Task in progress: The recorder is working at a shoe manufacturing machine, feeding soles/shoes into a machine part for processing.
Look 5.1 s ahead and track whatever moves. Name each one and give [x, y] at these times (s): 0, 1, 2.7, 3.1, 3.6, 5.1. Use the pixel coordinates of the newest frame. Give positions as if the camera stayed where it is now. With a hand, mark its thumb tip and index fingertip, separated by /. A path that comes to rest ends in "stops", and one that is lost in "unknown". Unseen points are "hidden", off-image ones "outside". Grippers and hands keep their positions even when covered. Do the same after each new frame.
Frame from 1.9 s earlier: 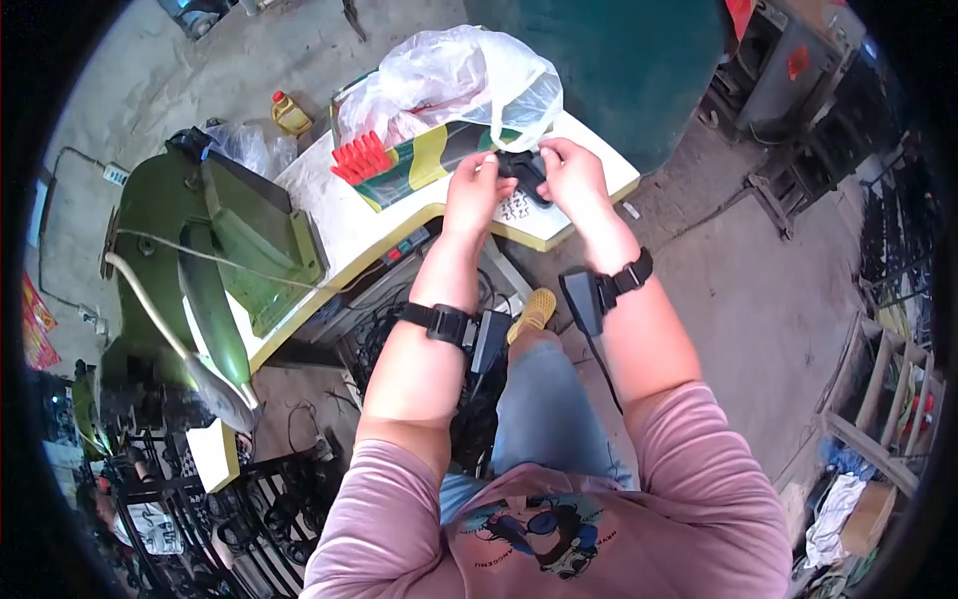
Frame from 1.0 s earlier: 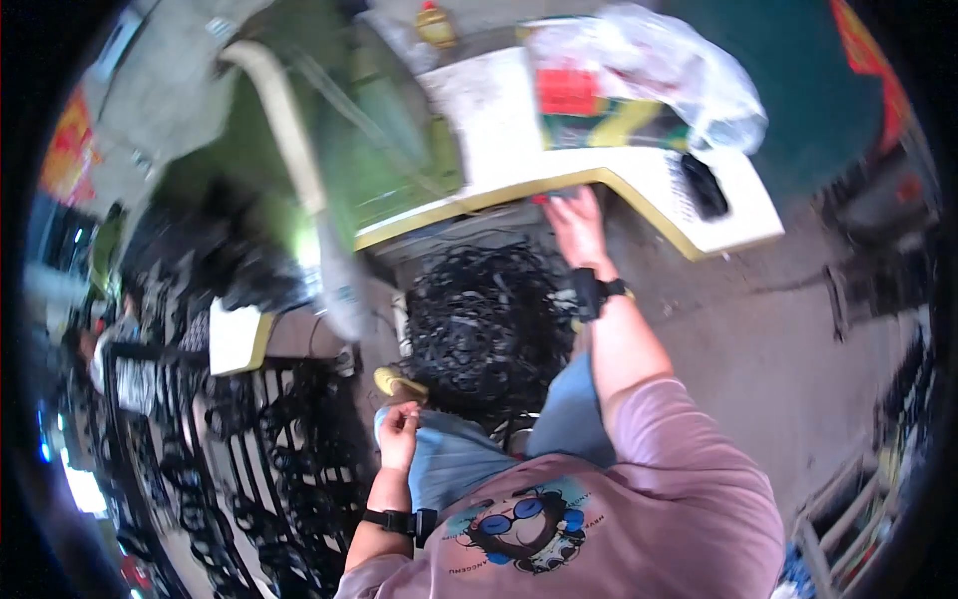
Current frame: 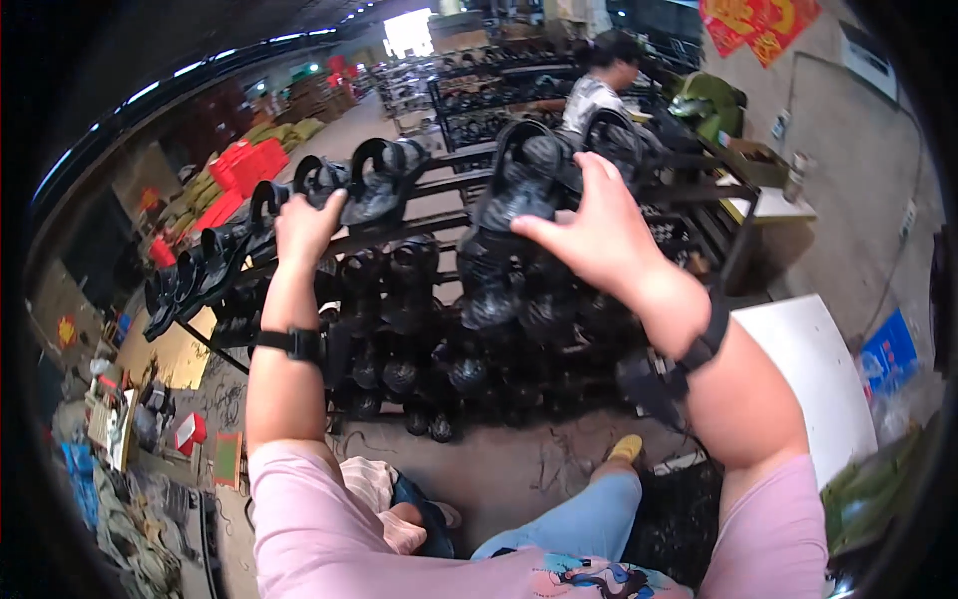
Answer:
black sandal: [317, 183] [791, 291] [768, 347] [749, 339] [722, 331] hidden
black sandal: [380, 183] [784, 343] [815, 385] [814, 386] [829, 351] hidden
black sandal: [524, 180] [824, 425] [843, 420] stops
black sandal: [617, 147] [866, 404] [857, 442] stops
left hand: [341, 195]/[304, 206] [799, 365]/[802, 356] [732, 394]/[759, 386] [672, 349]/[682, 339] [639, 364]/[649, 343] [591, 123]/[543, 142]
right hand: [528, 220]/[592, 152] [857, 412]/[863, 427] [753, 483]/[774, 466] [793, 427]/[798, 407] [829, 408]/[839, 398] [685, 351]/[696, 328]

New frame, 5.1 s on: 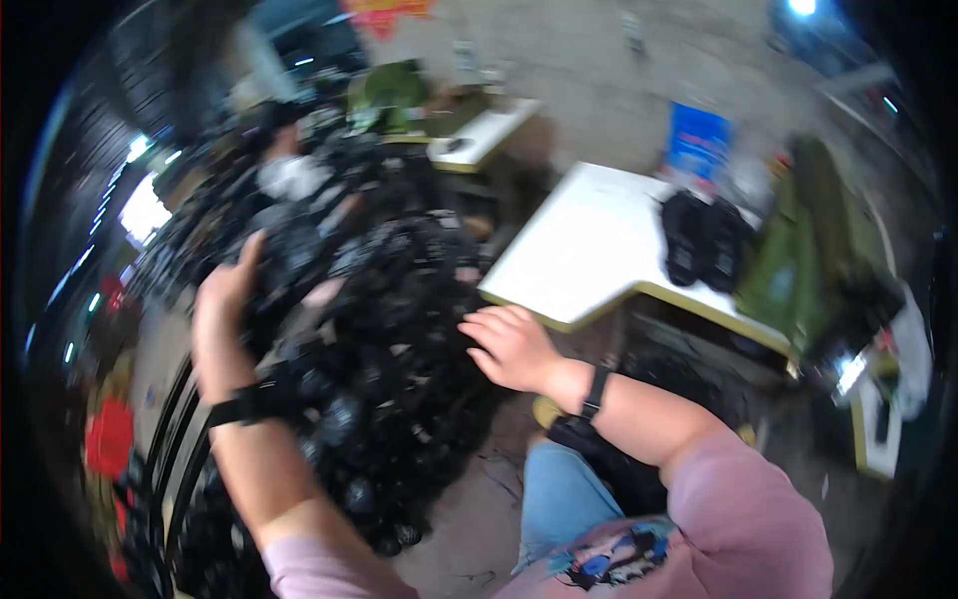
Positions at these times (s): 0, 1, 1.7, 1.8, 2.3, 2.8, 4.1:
black sandal: hidden [544, 287] [808, 424] [811, 420] [781, 408] [747, 390] [764, 417]
left hand: [241, 247]/[229, 291] [555, 346]/[562, 320] [779, 444]/[778, 419] [782, 439]/[781, 415] [722, 418]/[716, 392] [719, 330]/[690, 275] [737, 429]/[724, 393]
right hand: [472, 355]/[461, 330] [670, 400]/[676, 366] [749, 542]/[757, 511] [777, 518]/[764, 485] [798, 455]/[795, 429] [743, 435]/[745, 405] [703, 502]/[710, 469]

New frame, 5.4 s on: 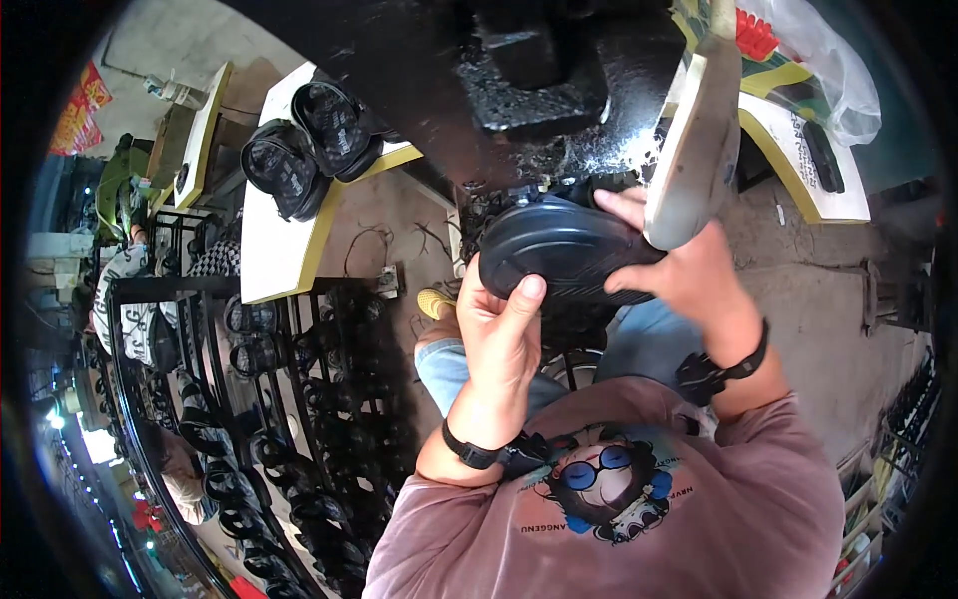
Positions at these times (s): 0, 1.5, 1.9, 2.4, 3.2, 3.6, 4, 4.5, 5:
black sandal: [572, 255] [257, 243] stops
black sandal: [284, 169] [482, 370] [650, 260] [549, 258] [540, 269] [578, 249] [549, 251] [554, 252] [535, 247]
left hand: [541, 278]/[523, 234] [525, 425]/[492, 323] [627, 282]/[611, 241] [451, 305]/[444, 253] [495, 315]/[463, 252] [584, 310]/[572, 238] [533, 295]/[524, 228] [425, 283]/[443, 226] [545, 281]/[508, 233]
right hand: [606, 286]/[622, 217] [537, 412]/[524, 315] [647, 435]/[626, 376] [668, 295]/[648, 233] [555, 308]/[568, 258] [584, 256]/[599, 186] [569, 373]/[589, 355] [587, 305]/[570, 251] [503, 307]/[496, 250]

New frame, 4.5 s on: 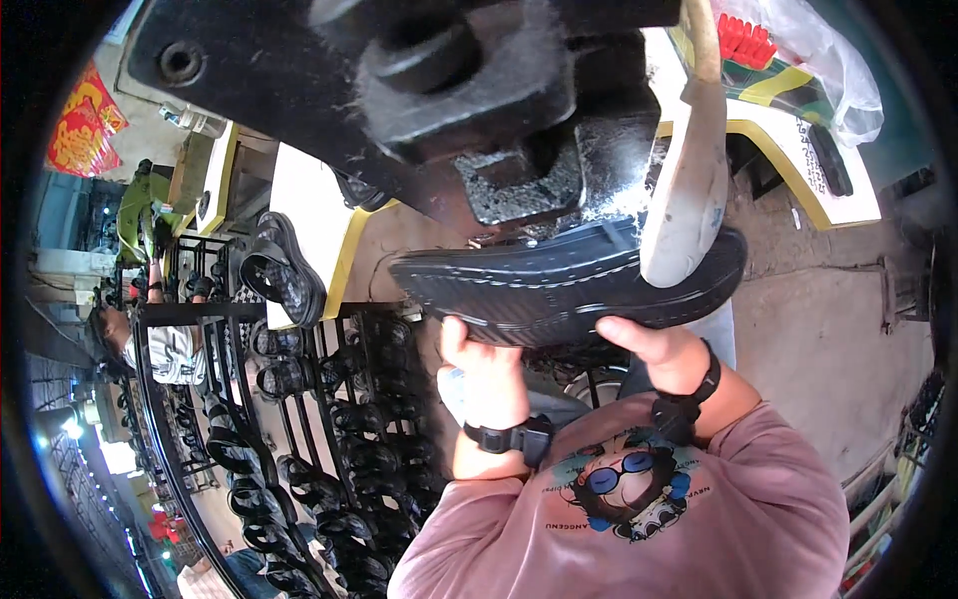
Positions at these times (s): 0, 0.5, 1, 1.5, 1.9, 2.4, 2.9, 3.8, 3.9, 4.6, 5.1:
black sandal: [566, 282] [547, 278] [577, 280] [315, 322] [298, 221] stops
black sandal: [361, 190] [361, 190] [361, 190] [361, 190] [343, 157] [537, 389] [644, 272] [521, 292] [525, 289] [568, 295] [587, 296]
left hand: [445, 315]/[459, 259] [557, 311]/[521, 267] [545, 311]/[529, 265] [335, 348]/[284, 334] [373, 217]/[363, 192] [569, 420]/[554, 341] [601, 313]/[581, 264] [485, 314]/[463, 246] [499, 316]/[481, 251] [559, 328]/[526, 270] [474, 344]/[475, 301]
right hand: [599, 332]/[581, 280] [519, 336]/[511, 282] [620, 306]/[634, 240] [592, 313]/[622, 244] [555, 313]/[557, 272] [583, 422]/[561, 344] [687, 364]/[661, 309] [513, 344]/[506, 284] [513, 343]/[508, 280] [539, 286]/[588, 234] [636, 308]/[628, 258]

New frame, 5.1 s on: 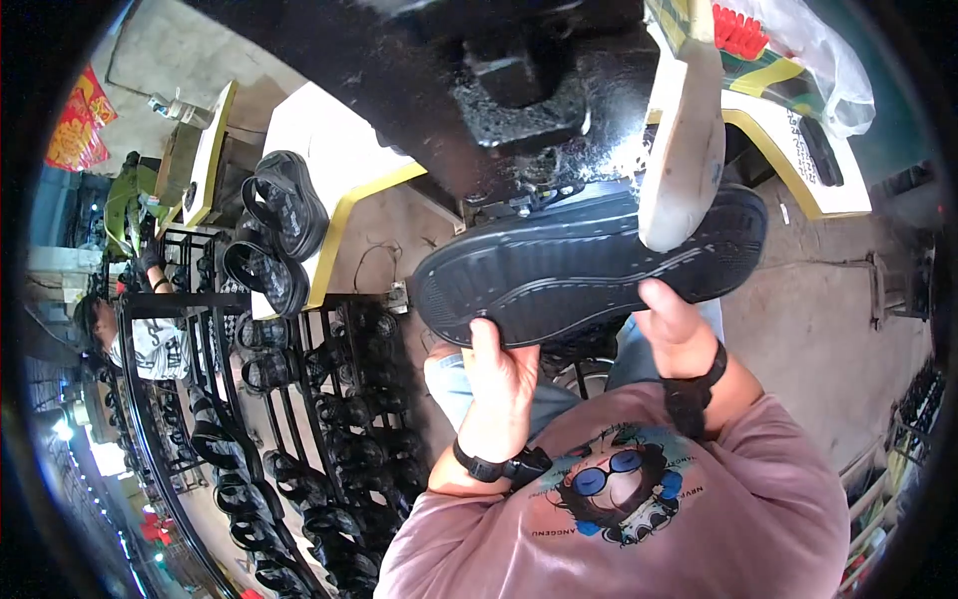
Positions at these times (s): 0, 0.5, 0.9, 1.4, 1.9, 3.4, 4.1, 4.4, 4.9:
black sandal: [587, 270] [547, 264] [562, 274] [566, 284] [318, 146] [328, 153] stops
black sandal: [402, 92] [402, 92] [402, 92] [402, 92] [402, 92] [566, 266] [534, 269] [566, 283] [580, 262]
left hand: [467, 323]/[468, 280] [544, 290]/[510, 234] [545, 293]/[516, 258] [504, 286]/[475, 242] [361, 199]/[356, 167] [462, 313]/[457, 259] [488, 306]/[460, 251] [555, 335]/[509, 290] [580, 303]/[562, 238]
right hand: [633, 290]/[626, 240] [496, 326]/[489, 271] [565, 334]/[604, 251] [579, 289]/[602, 234] [597, 293]/[593, 242] [690, 296]/[669, 236] [552, 320]/[547, 236] [604, 281]/[605, 239] [574, 272]/[610, 223]

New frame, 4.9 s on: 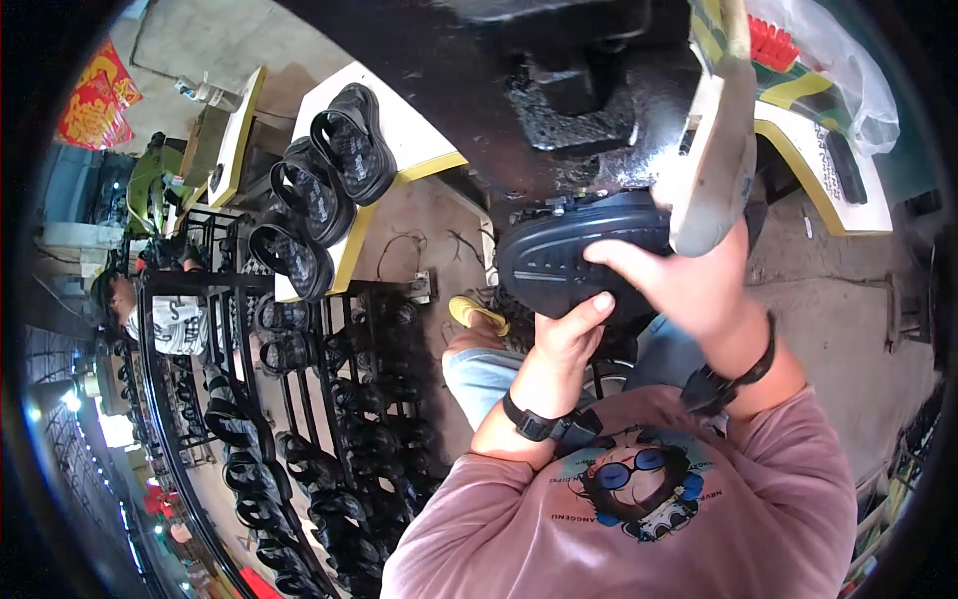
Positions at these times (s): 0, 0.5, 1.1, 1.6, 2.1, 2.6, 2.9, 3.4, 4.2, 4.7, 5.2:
black sandal: [292, 258] [292, 258] [292, 258] [292, 258] [292, 258] [292, 258] [292, 258] [292, 258] [277, 257] [298, 209] [157, 452]
black sandal: [313, 195] [313, 195] [313, 195] [313, 195] [313, 195] [313, 195] [313, 195] [313, 195] [298, 194] [342, 162] [143, 393]
black sandal: [353, 144] [353, 144] [353, 144] [353, 144] [353, 144] [353, 144] [353, 144] [353, 144] [353, 144] [386, 124] [150, 250]
black sandal: [606, 262] [615, 252] [572, 258] [598, 263] [607, 284] [623, 259] [602, 269] [379, 160] [371, 129] [408, 91] [129, 238]
left hand: [604, 302]/[590, 237] [505, 295]/[513, 243] [577, 289]/[553, 239] [566, 282]/[544, 246] [589, 295]/[562, 245] [598, 287]/[561, 245] [541, 285]/[513, 236] [434, 236]/[381, 208] [324, 210]/[293, 220] [325, 174]/[314, 172] [172, 428]/[152, 433]
right hand: [600, 272]/[638, 225] [656, 304]/[640, 243] [530, 320]/[524, 256] [634, 284]/[645, 219] [631, 302]/[653, 241] [651, 278]/[667, 220] [623, 281]/[642, 229] [612, 352]/[606, 345] [535, 279]/[534, 275] [400, 101]/[421, 79] [193, 267]/[168, 247]

